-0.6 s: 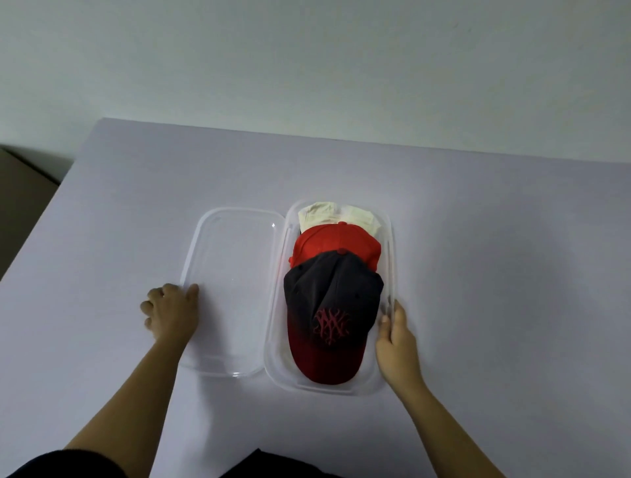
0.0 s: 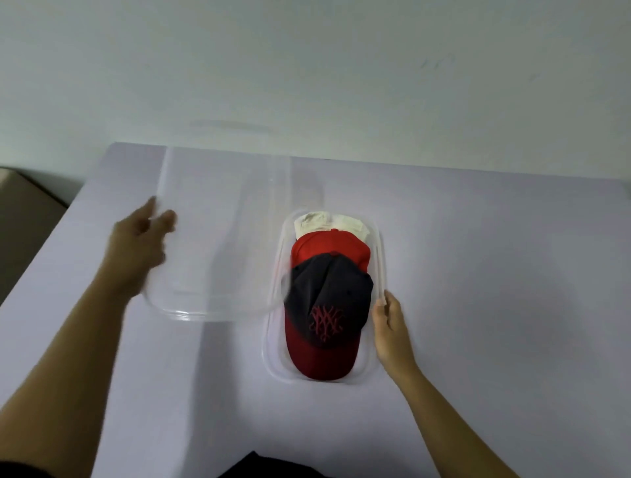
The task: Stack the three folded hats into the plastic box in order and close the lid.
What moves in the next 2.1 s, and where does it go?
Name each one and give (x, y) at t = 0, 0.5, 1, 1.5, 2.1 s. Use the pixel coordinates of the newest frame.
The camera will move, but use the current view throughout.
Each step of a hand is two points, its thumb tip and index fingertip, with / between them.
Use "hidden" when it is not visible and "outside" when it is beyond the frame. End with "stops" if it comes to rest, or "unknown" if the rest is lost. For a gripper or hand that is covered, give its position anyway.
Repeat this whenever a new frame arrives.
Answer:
clear plastic lid: (221, 225) (328, 285) (327, 288) (328, 289) (370, 216)
clear plastic box with stacked hats: (325, 298) (325, 298) (325, 298) (328, 297) (370, 223)
left hand: (172, 216)/(161, 202) (289, 273)/(270, 257) (289, 282)/(277, 258) (288, 282)/(276, 258) (336, 202)/(325, 185)
right hand: (379, 299)/(385, 286) (369, 283)/(389, 262) (370, 288)/(385, 268) (368, 289)/(386, 269) (406, 211)/(419, 199)

